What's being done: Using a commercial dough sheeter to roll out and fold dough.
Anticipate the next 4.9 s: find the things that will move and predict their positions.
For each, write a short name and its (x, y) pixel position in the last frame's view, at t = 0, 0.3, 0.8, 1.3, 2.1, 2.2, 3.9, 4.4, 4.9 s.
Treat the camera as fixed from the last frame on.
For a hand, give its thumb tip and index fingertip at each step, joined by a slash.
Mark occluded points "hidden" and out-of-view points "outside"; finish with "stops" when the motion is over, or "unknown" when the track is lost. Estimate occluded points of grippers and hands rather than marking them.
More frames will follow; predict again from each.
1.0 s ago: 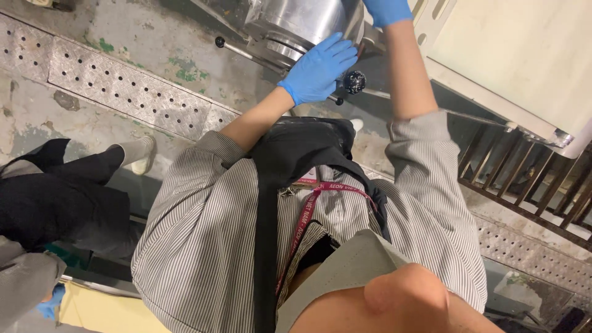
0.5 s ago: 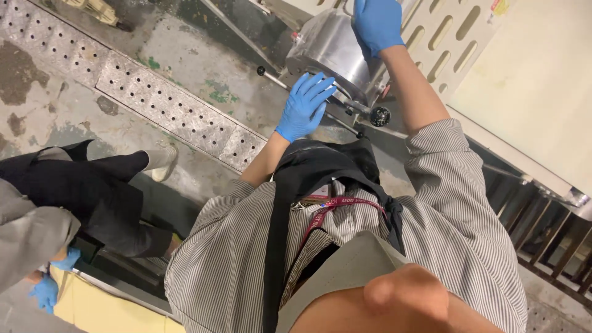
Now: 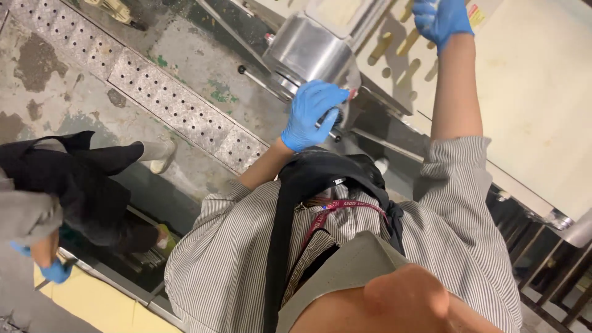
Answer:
pale yellow dough sheet: (393, 46) (393, 46) (393, 46) (393, 46) (393, 46) (393, 46) (393, 46) (393, 46) (428, 77)
control lever with small black knob: (337, 138) (337, 138) (337, 138) (337, 138) (278, 136) (277, 137) (258, 131) (260, 136) (227, 116)
left hand: (334, 109)/(344, 92) (340, 109)/(349, 93) (333, 125)/(337, 107) (327, 125)/(328, 112) (283, 146)/(279, 147) (279, 146)/(276, 150) (271, 123)/(275, 123) (258, 124)/(262, 125) (297, 93)/(295, 85)

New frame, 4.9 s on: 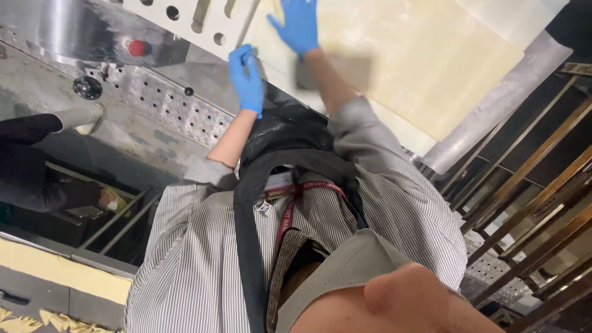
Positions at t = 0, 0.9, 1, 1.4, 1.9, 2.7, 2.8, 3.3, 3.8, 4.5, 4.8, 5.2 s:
pale yellow dough sheet: (402, 51) (369, 44) (368, 43) (368, 43) (361, 48) (400, 44) (403, 45) (367, 45) (356, 44) (376, 63) (375, 61) (359, 51)
control lever with small black knob: (189, 92) (189, 92) (189, 92) (189, 92) (189, 92) (176, 89) (183, 92) (157, 97) (157, 97) (157, 97) (174, 91) (183, 102)
left hand: (249, 58)/(245, 48) (278, 24)/(273, 7) (284, 31)/(278, 15) (279, 28)/(272, 13) (299, 51)/(291, 29) (169, 81)/(168, 87) (170, 79)/(176, 83) (262, 60)/(263, 56) (312, 65)/(303, 37) (311, 70)/(318, 60) (176, 84)/(173, 83) (222, 97)/(211, 94)

